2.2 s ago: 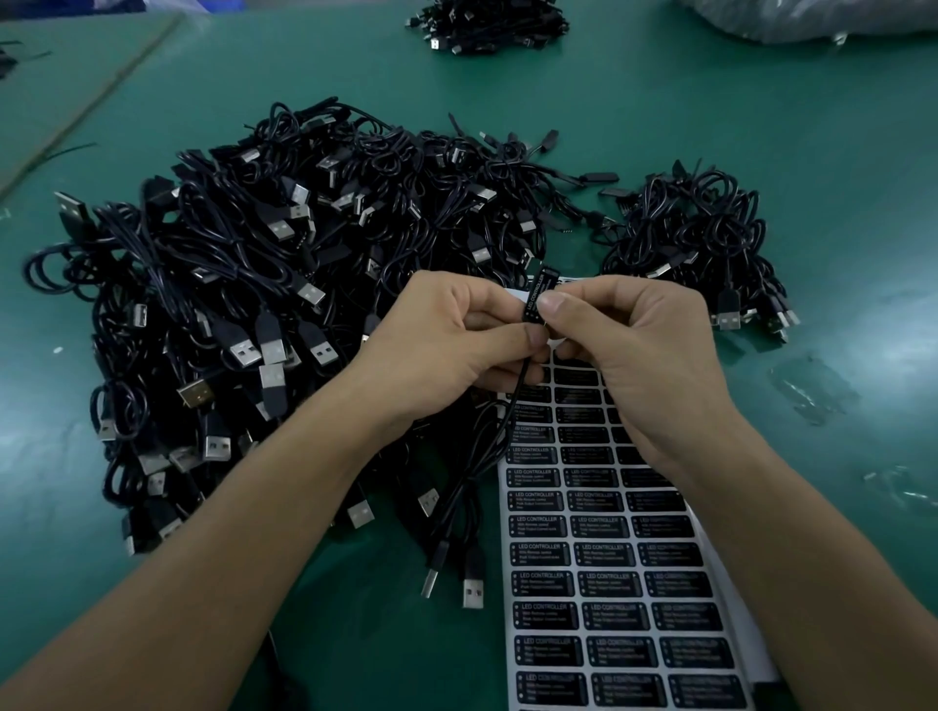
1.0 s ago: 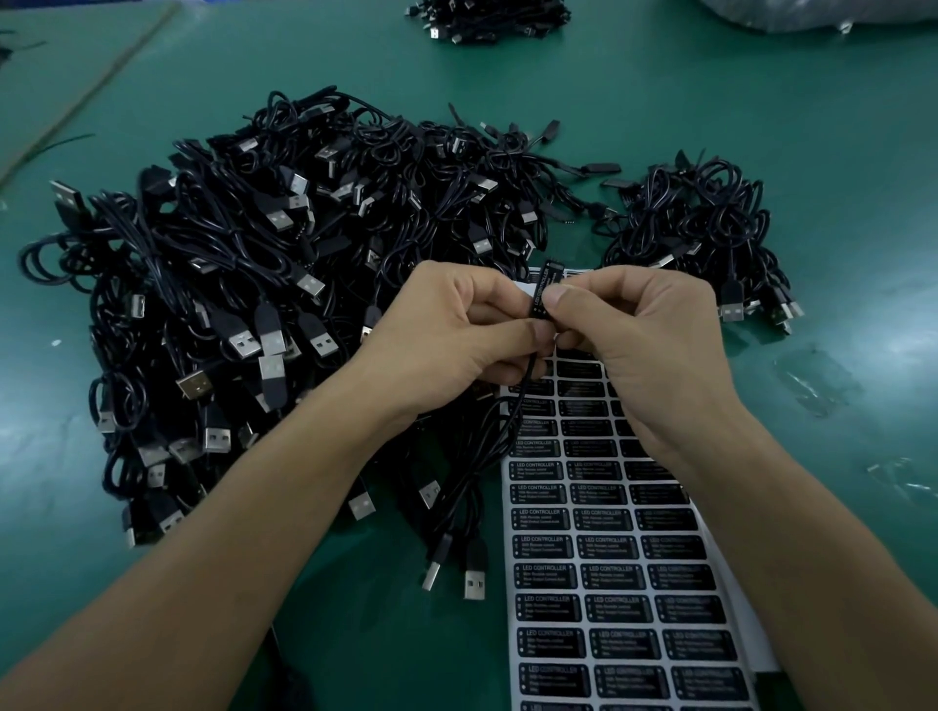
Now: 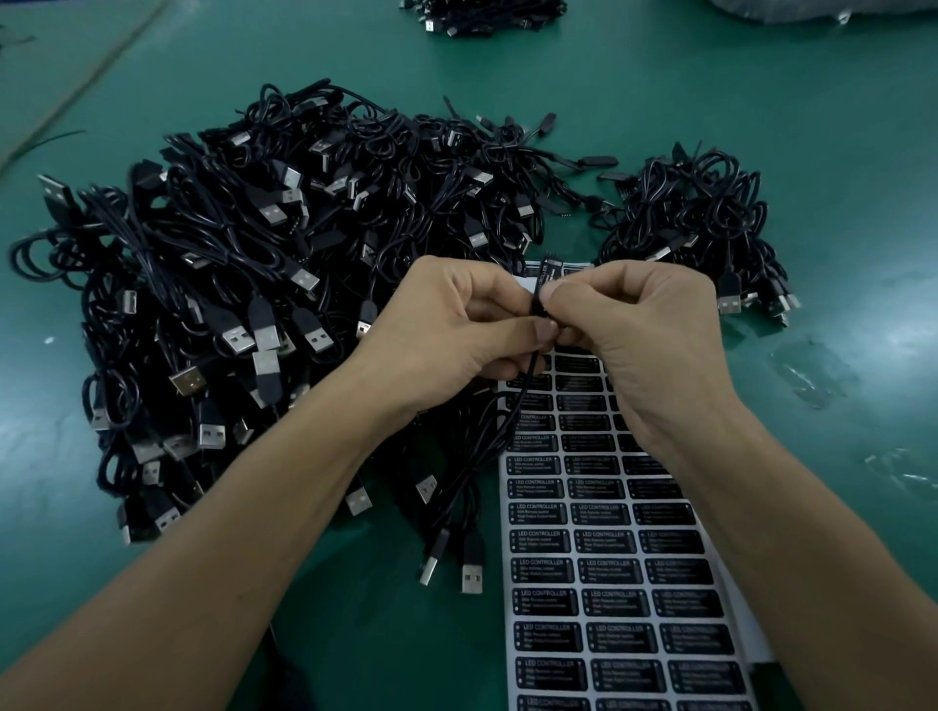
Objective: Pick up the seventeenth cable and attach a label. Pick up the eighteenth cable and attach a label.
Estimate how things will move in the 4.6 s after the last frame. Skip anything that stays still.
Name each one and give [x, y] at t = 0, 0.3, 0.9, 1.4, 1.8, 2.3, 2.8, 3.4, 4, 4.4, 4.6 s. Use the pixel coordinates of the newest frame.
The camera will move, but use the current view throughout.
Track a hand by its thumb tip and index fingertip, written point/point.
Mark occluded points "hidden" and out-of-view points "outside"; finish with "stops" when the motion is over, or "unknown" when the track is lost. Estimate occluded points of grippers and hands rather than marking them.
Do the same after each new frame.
black bundled USB cable: [487, 428] [487, 429] [488, 429] [489, 429] [469, 435] [480, 420] [622, 283] [677, 170] [714, 218] hidden hidden
black bundled USB cable: hidden hidden hidden hidden hidden hidden hidden hidden [427, 254] [451, 160] [475, 160]
small black label sticker: [547, 283] [547, 281] [547, 278] [555, 268] [552, 281] [481, 208] [479, 163] hidden hidden hidden hidden
left hand: [553, 332]/[542, 333] [554, 332]/[545, 331] [549, 329]/[539, 332] [535, 283]/[543, 322] [547, 309]/[539, 336] [488, 212]/[490, 259] [362, 183]/[416, 204] [376, 209]/[395, 217] [360, 220]/[358, 235] [352, 210]/[351, 234] [336, 161]/[411, 211]
right hand: [543, 293]/[552, 298] [532, 293]/[552, 298] [536, 286]/[572, 264] [548, 279]/[554, 281] [551, 265]/[553, 304] [453, 373]/[469, 366] [595, 264]/[598, 232] [655, 142]/[654, 149] [383, 226]/[422, 231] [446, 139]/[461, 158] [477, 174]/[489, 197]

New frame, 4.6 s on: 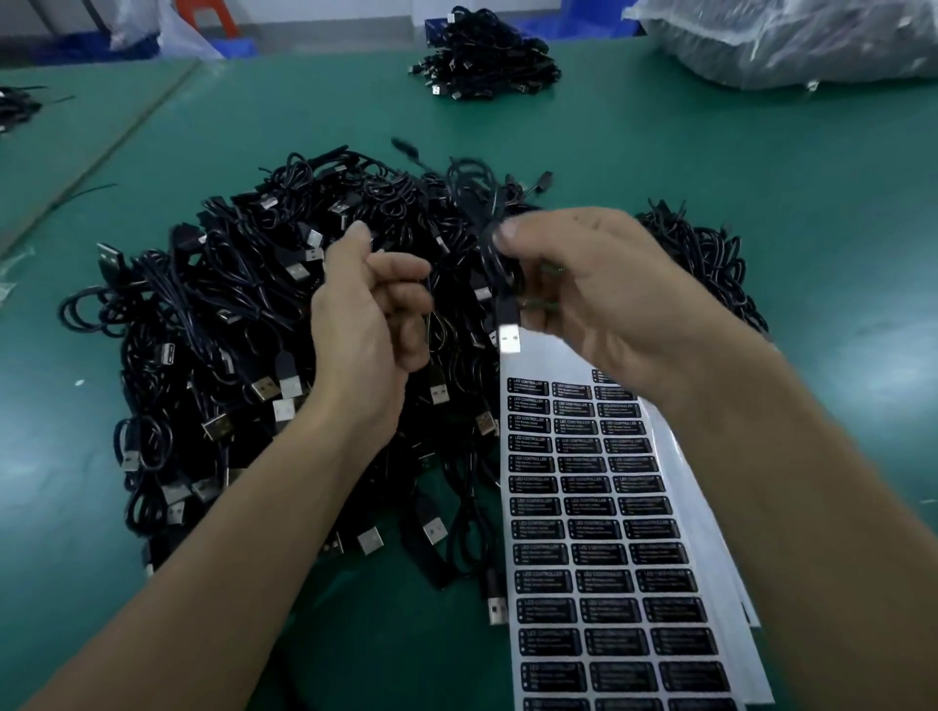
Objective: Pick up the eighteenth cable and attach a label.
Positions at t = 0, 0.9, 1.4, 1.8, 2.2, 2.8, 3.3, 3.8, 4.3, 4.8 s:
black bundled USB cable: [484, 235] [440, 411] [445, 418] [429, 449] [434, 451] [435, 456] [432, 459] [432, 464] [426, 469] [454, 450]
sheet of black labels: [598, 534] [594, 529] [584, 535] [546, 521] [567, 512] [570, 514] [570, 510] [573, 516] [541, 520] [571, 533]
small black label sticker: [604, 377] [604, 377] [604, 377] [604, 377] [552, 344] [544, 347] [543, 337] [543, 345] [625, 287] [551, 325]
left hand: [359, 229]/[425, 273] [466, 256]/[469, 341] [479, 267]/[472, 327] [532, 357]/[495, 327] [506, 339]/[487, 318] [517, 346]/[498, 319] [515, 354]/[492, 314] [522, 361]/[496, 318] [544, 381]/[487, 330] [506, 301]/[450, 311]
right hand: [484, 245]/[495, 266] [602, 363]/[573, 307] [570, 350]/[560, 328] [564, 325]/[580, 299] [536, 343]/[540, 360] [532, 345]/[529, 357] [531, 339]/[536, 356] [547, 342]/[548, 381] [655, 285]/[641, 301] [576, 330]/[563, 330]

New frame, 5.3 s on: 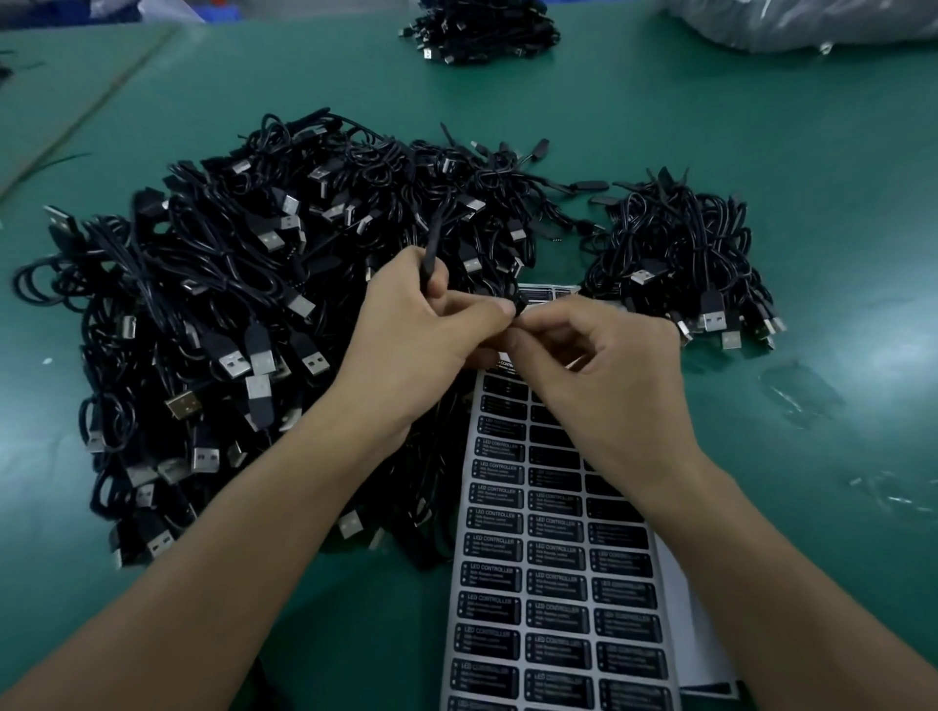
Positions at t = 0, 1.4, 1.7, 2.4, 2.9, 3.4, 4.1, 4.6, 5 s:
black bundled USB cable: [437, 437] [437, 443] [440, 438] [437, 460] [458, 438] [476, 459] stops
small black label sticker: [516, 311] [535, 319] [547, 303] [532, 286] [546, 282] [542, 288] [538, 296] stops
left hand: [506, 305]/[445, 290] [513, 304]/[472, 305] [475, 250]/[519, 323] [522, 322]/[531, 362] [519, 309]/[532, 333] [529, 343]/[543, 349] stops
right hand: [505, 331]/[505, 327] [538, 311]/[539, 335] [550, 300]/[548, 314] [545, 298]/[534, 304] [551, 292]/[552, 300] [551, 295]/[542, 312] [544, 303]/[540, 317] stops

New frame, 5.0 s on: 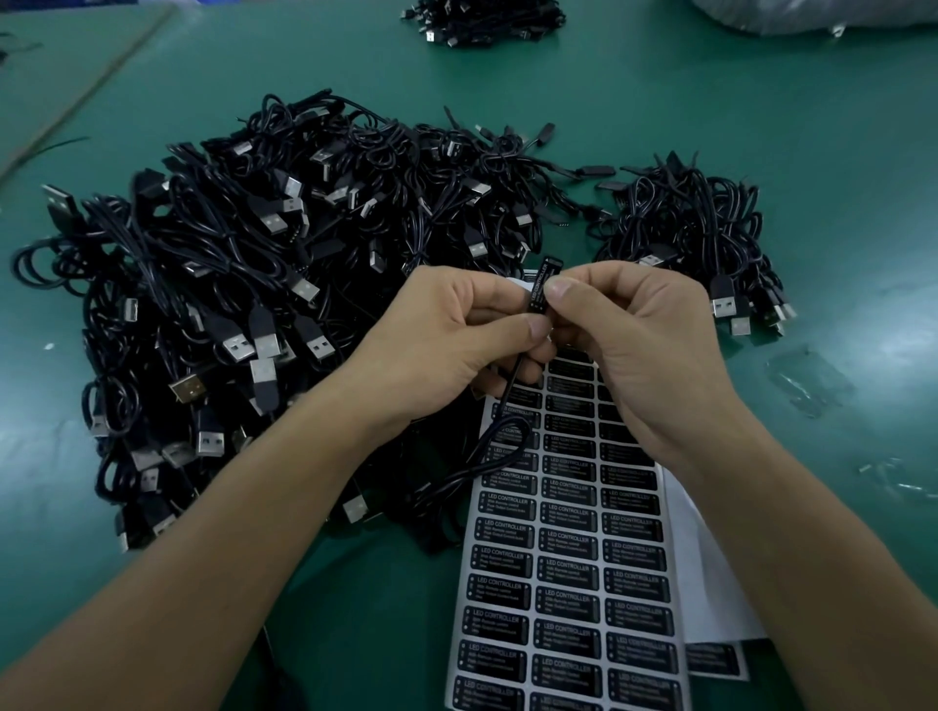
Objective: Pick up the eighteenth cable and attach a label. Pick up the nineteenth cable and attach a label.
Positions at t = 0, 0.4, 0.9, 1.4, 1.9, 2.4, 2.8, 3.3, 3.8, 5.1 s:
black bundled USB cable: [485, 452] [487, 451] [489, 452] [490, 451] [493, 452] [489, 454] [478, 453] [471, 424] [513, 396] [691, 234]
sheet of black labels: [569, 504] [569, 504] [569, 504] [569, 504] [569, 504] [569, 504] [569, 504] [569, 504] [569, 504] [598, 470]
small black label sticker: [545, 283] [546, 283] [548, 283] [550, 282] [556, 279] [553, 278] [552, 285] [492, 227] [405, 222] hidden
left hand: [539, 327]/[550, 337] [543, 328]/[553, 334] [546, 327]/[555, 331] [549, 329]/[557, 330] [554, 330]/[560, 329] [550, 326]/[559, 333] [542, 312]/[548, 335] [496, 243]/[494, 283] [366, 166]/[424, 236] [473, 277]/[464, 263]
right hand: [548, 288]/[545, 301] [549, 286]/[549, 298] [548, 287]/[550, 300] [551, 284]/[554, 296] [553, 285]/[564, 293] [543, 290]/[552, 259] [551, 276]/[547, 284] [470, 345]/[479, 325] [493, 323]/[484, 345] [522, 295]/[529, 303]

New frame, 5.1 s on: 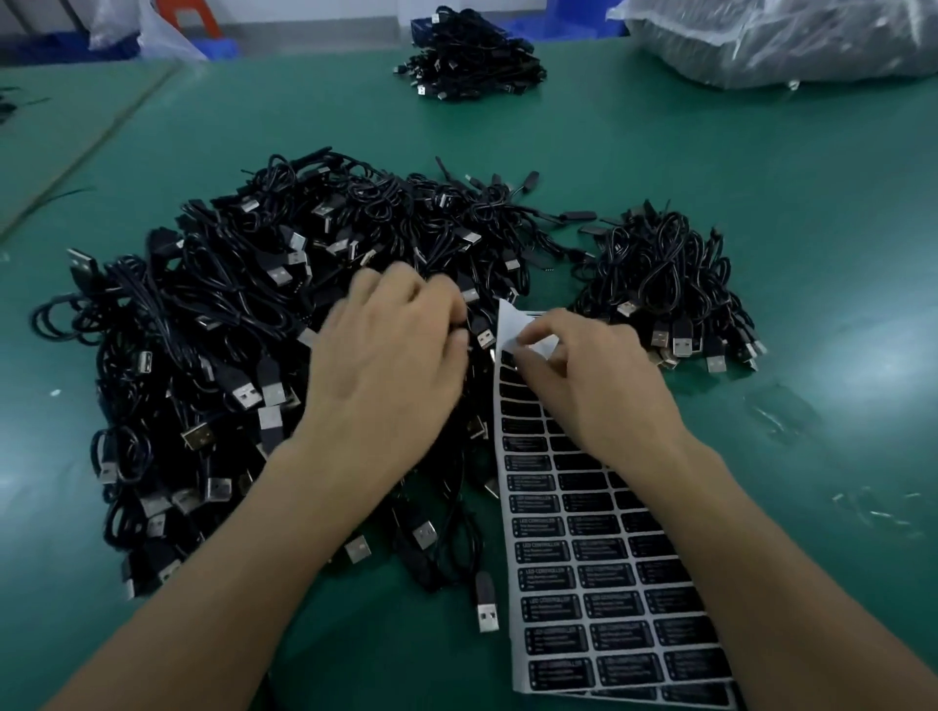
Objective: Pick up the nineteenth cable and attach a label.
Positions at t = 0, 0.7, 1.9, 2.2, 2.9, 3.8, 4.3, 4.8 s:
black bundled USB cable: hidden [422, 308] [466, 410] [426, 427] [420, 440] [423, 461] stops
sheet of black labels: [589, 506] [596, 510] [589, 515] [589, 515] [592, 514] [567, 525] [578, 514] [574, 508]
small black label sticker: hidden [511, 372] [511, 372] [511, 372] [511, 372] [511, 372] [506, 364] [496, 361]
left hand: [466, 325]/[458, 312] [421, 269]/[444, 267] [466, 258]/[487, 306] [462, 251]/[498, 282] [458, 287]/[461, 321] [510, 395]/[442, 342] [494, 372]/[430, 330] [488, 344]/[433, 326]
right hand: [512, 339]/[519, 346] [530, 317]/[539, 361] [505, 371]/[501, 358] [464, 395]/[461, 386] [497, 373]/[515, 316] [544, 359]/[523, 339] [497, 362]/[513, 376] [496, 347]/[506, 386]

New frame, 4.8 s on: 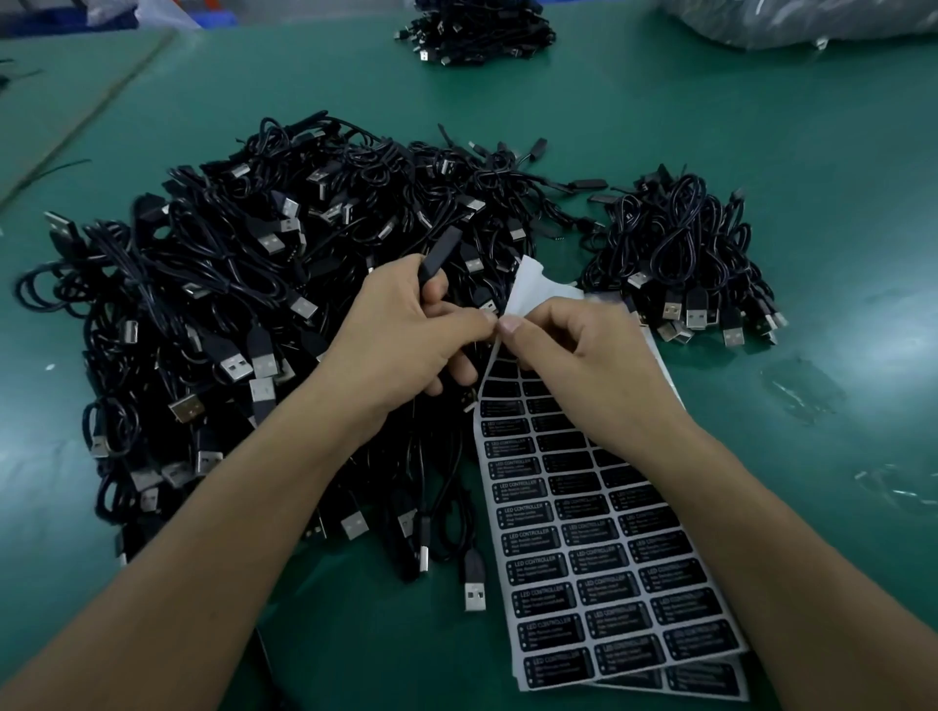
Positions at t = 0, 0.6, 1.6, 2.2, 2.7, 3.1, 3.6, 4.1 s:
small black label sticker: [500, 327] [503, 335] [559, 280] [512, 304] [507, 307] [510, 307] [545, 272] [541, 270]
left hand: [492, 314]/[434, 295] [495, 313]/[435, 293] [463, 312]/[412, 301] [507, 308]/[437, 285] [498, 297]/[435, 287] [493, 298]/[438, 286] [465, 268]/[469, 295] [520, 293]/[523, 328]
right hand: [500, 317]/[511, 359] [484, 337]/[506, 360] [579, 289]/[571, 325] [505, 321]/[512, 327] [511, 312]/[520, 302] [517, 308]/[521, 318] [545, 278]/[552, 289] [544, 282]/[543, 285]

